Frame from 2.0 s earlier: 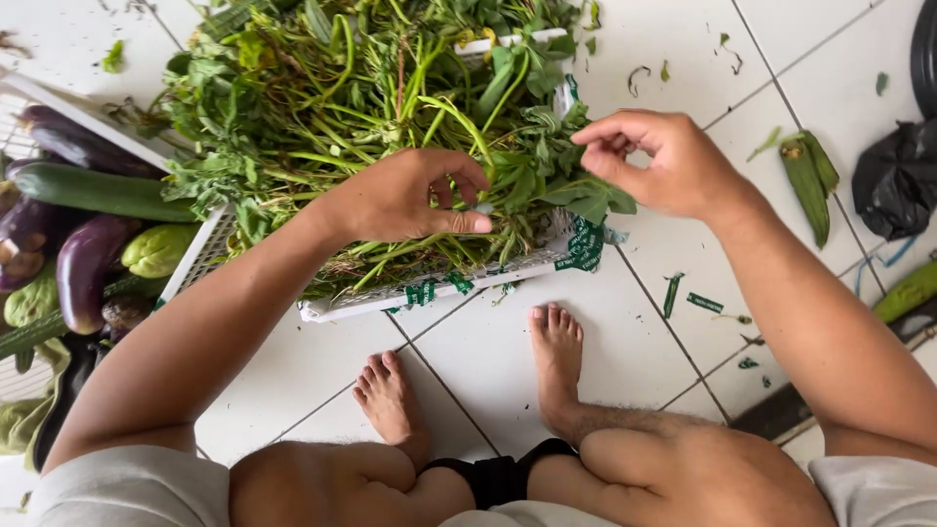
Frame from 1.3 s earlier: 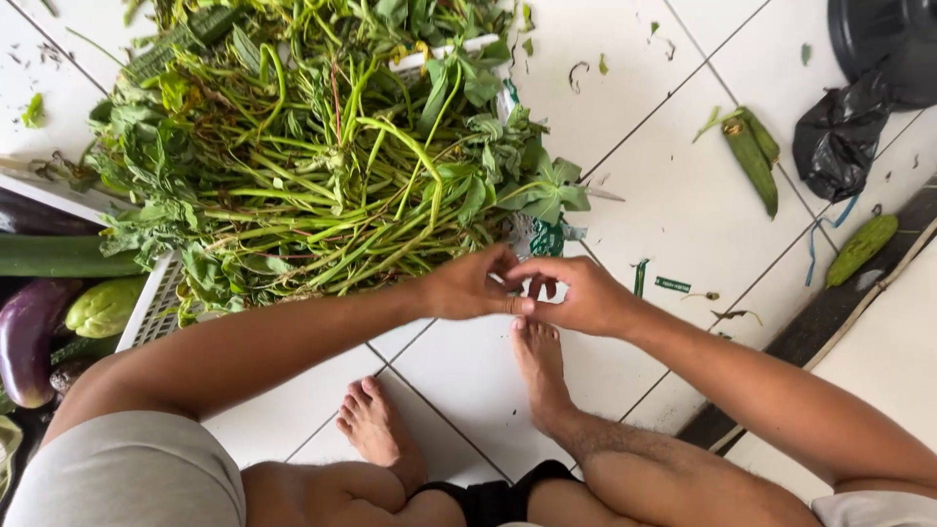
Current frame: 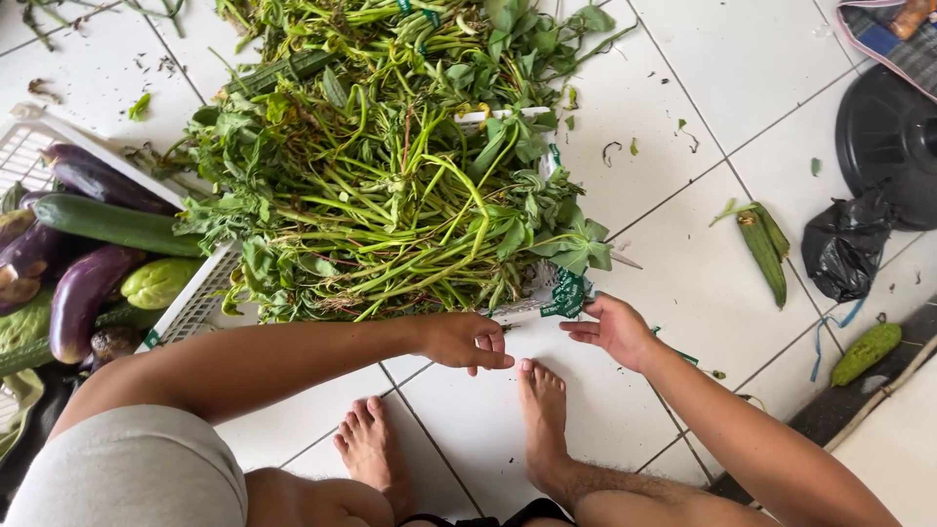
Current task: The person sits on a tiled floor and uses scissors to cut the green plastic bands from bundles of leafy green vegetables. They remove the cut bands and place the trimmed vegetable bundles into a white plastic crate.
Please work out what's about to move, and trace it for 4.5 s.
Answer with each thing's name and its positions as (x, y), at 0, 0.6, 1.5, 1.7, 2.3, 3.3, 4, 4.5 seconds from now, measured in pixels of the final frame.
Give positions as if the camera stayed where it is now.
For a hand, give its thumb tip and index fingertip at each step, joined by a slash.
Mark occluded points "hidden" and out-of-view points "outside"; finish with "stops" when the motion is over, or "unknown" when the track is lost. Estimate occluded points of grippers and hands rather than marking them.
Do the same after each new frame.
bundle of leafy green stems: (410, 18) (410, 18) (410, 18) (410, 18) (362, 10) (484, 24) (514, 65) outside
left hand: (507, 366)/(496, 361) (475, 295)/(477, 294) (247, 237)/(281, 227) (244, 243)/(273, 234) (274, 245)/(292, 242) (347, 263)/(362, 261) (384, 259)/(397, 259) (415, 234)/(428, 236)
right hand: (585, 307)/(590, 305) (594, 314)/(582, 283) (432, 19)/outside (401, 17)/outside (397, 8)/outside (483, 36)/outside (550, 92)/(542, 53) (479, 17)/outside

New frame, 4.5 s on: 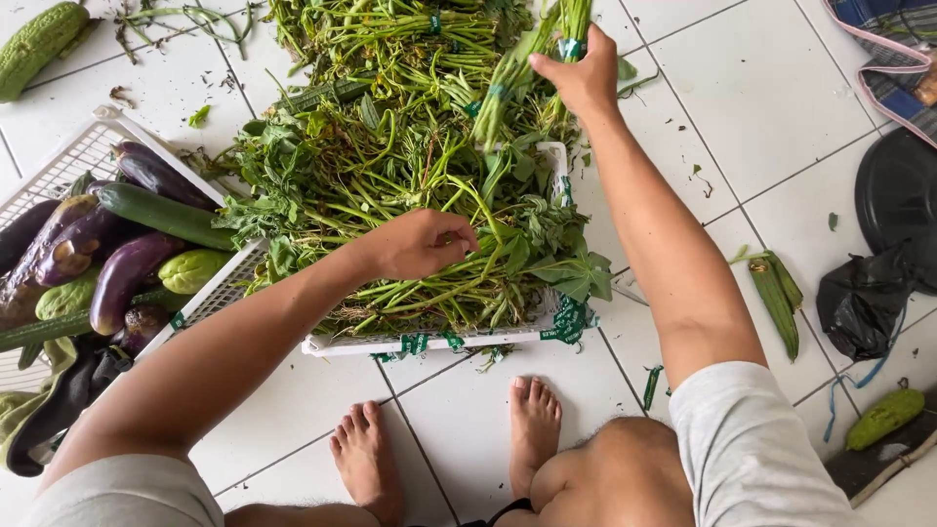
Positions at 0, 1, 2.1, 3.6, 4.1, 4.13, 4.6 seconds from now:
scissors with teal and grey handles: (624, 291) hidden (611, 276) (621, 283) (678, 174) (686, 159) (666, 128)
bundle of leafy green stems: (571, 44) (471, 163) (496, 181) (432, 174) (420, 169) stops
left hand: (460, 253)/(472, 256) (463, 172)/(457, 183) (490, 194)/(471, 209) (437, 198)/(438, 201) (418, 195)/(428, 178) (419, 195)/(428, 178) (414, 202)/(436, 179)
right hand: (536, 59)/(556, 43) (492, 170)/(490, 126) (605, 291)/(615, 273) (616, 279)/(625, 267) (673, 169)/(685, 168) (681, 154)/(693, 153) (693, 83)/(680, 109)

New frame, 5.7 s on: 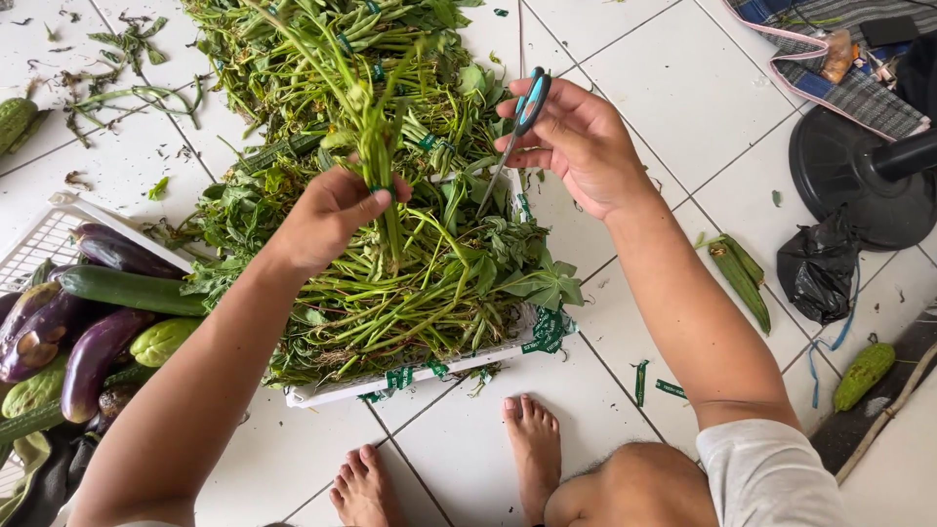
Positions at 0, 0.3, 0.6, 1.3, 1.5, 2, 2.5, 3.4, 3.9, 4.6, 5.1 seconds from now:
scissors with teal and grey handles: (517, 129) (498, 129) (499, 137) (516, 174) (504, 173) (510, 161) (491, 133) (461, 183) (464, 185) (460, 176) (460, 167)
bundle of leafy green stems: (378, 173) (375, 183) (372, 200) (400, 221) (410, 219) (404, 195) (420, 208) (433, 246) (425, 251) (421, 249) (429, 246)
left hand: (387, 205)/(401, 190) (377, 222)/(396, 192) (375, 241)/(393, 212) (400, 235)/(399, 260) (411, 244)/(405, 266) (408, 242)/(425, 195) (420, 254)/(426, 211) (416, 279)/(405, 272) (405, 289)/(434, 268) (412, 296)/(429, 275) (422, 296)/(430, 281)
right hand: (533, 122)/(516, 87) (520, 124)/(500, 80) (527, 140)/(505, 88) (511, 161)/(498, 168) (498, 171)/(490, 164) (549, 157)/(516, 125) (556, 114)/(514, 78) (491, 141)/(490, 155) (496, 145)/(475, 153) (489, 115)/(461, 143) (476, 116)/(459, 155)

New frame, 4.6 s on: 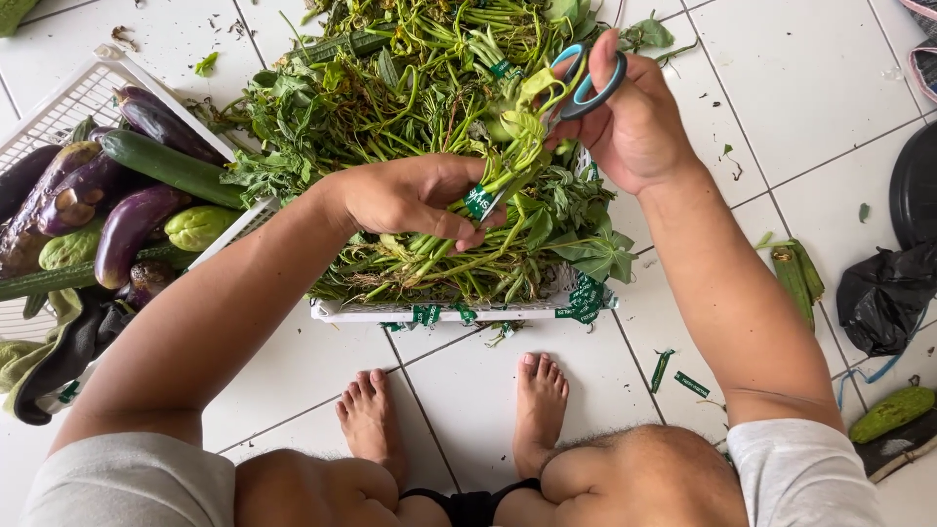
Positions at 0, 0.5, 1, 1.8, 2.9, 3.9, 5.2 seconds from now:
scissors with teal and grey handles: (559, 111) (559, 101) (567, 101) (578, 104) (653, 295) stops
bundle of leafy green stems: (490, 187) (497, 186) (486, 147) (483, 130) (477, 193) (445, 211) hidden
left hand: (464, 237)/(488, 219) (472, 239)/(485, 224) (475, 171)/(490, 180) (475, 151)/(498, 136) (465, 191)/(471, 185) (440, 174)/(444, 167) (411, 164)/(413, 187)
right hand: (610, 43)/(561, 72) (590, 41)/(551, 88) (625, 50)/(584, 61) (594, 88)/(593, 73) (571, 215)/(570, 146) (465, 193)/(471, 129) (618, 245)/(612, 224)

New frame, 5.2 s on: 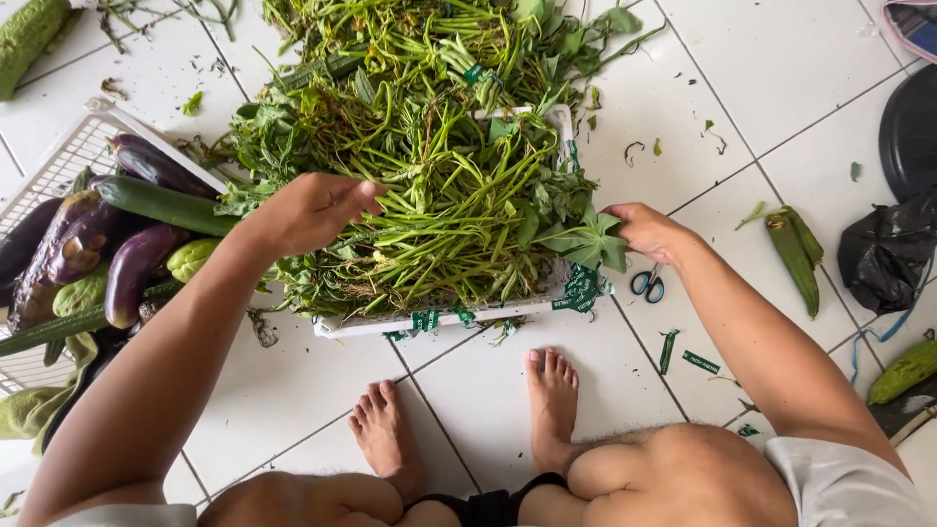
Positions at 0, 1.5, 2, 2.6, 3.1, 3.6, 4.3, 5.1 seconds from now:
scissors with teal and grey handles: (650, 280) (650, 280) (650, 280) (650, 280) (646, 280) (669, 300) outside (484, 368)
banded bundle of long green beans: (505, 44) (476, 26) (507, 12) (453, 172) (408, 183) (457, 250) (411, 409) (387, 176)
left hand: (370, 188)/(380, 209) (408, 215)/(402, 164) (410, 215)/(405, 166) (464, 145)/(457, 160) (428, 172)/(402, 150) (442, 221)/(431, 193) (356, 297)/(353, 278) (346, 66)/(437, 89)
right hand: (602, 239)/(593, 220) (475, 61)/(491, 58) (501, 41)/outside (525, 128)/(515, 114) (623, 286)/(642, 270) (661, 289)/(665, 294) (753, 404)/(722, 294) (521, 302)/(509, 248)

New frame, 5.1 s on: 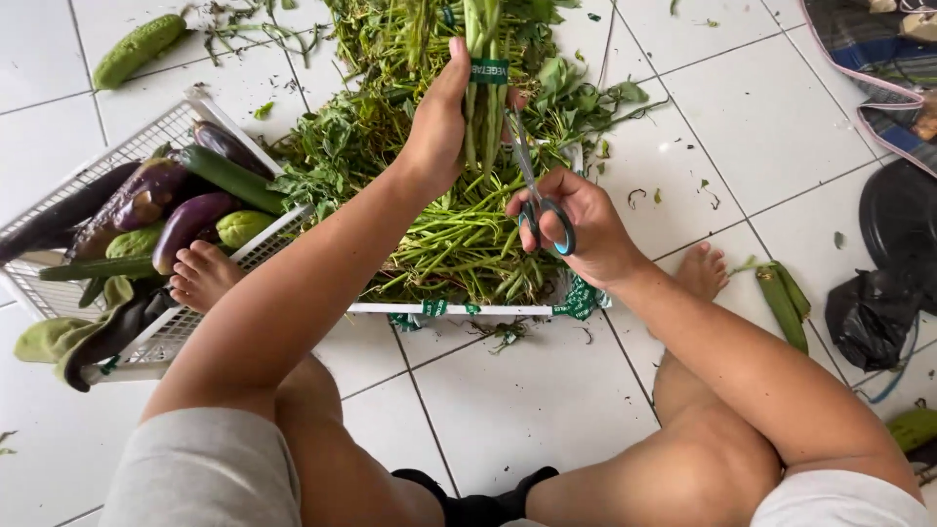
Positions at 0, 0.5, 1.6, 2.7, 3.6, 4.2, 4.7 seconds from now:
scissors with teal and grey handles: (534, 198) (552, 198) (563, 194) (580, 196) (671, 251) hidden hidden
banded bundle of long green beans: (486, 73) (492, 82) (519, 98) (519, 104) (494, 126) (496, 175) (476, 175)
left hand: (453, 45)/(505, 79) (511, 117)/(510, 86) (523, 145)/(532, 113) (515, 151)/(524, 115) (504, 139)/(502, 148) (511, 202)/(494, 203) (488, 198)/(468, 199)
right hand: (553, 223)/(543, 201) (579, 218)/(553, 193) (553, 208)/(552, 183) (543, 212)/(564, 184) (671, 242)/(689, 225) (507, 177)/(516, 155) (485, 179)/(486, 167)

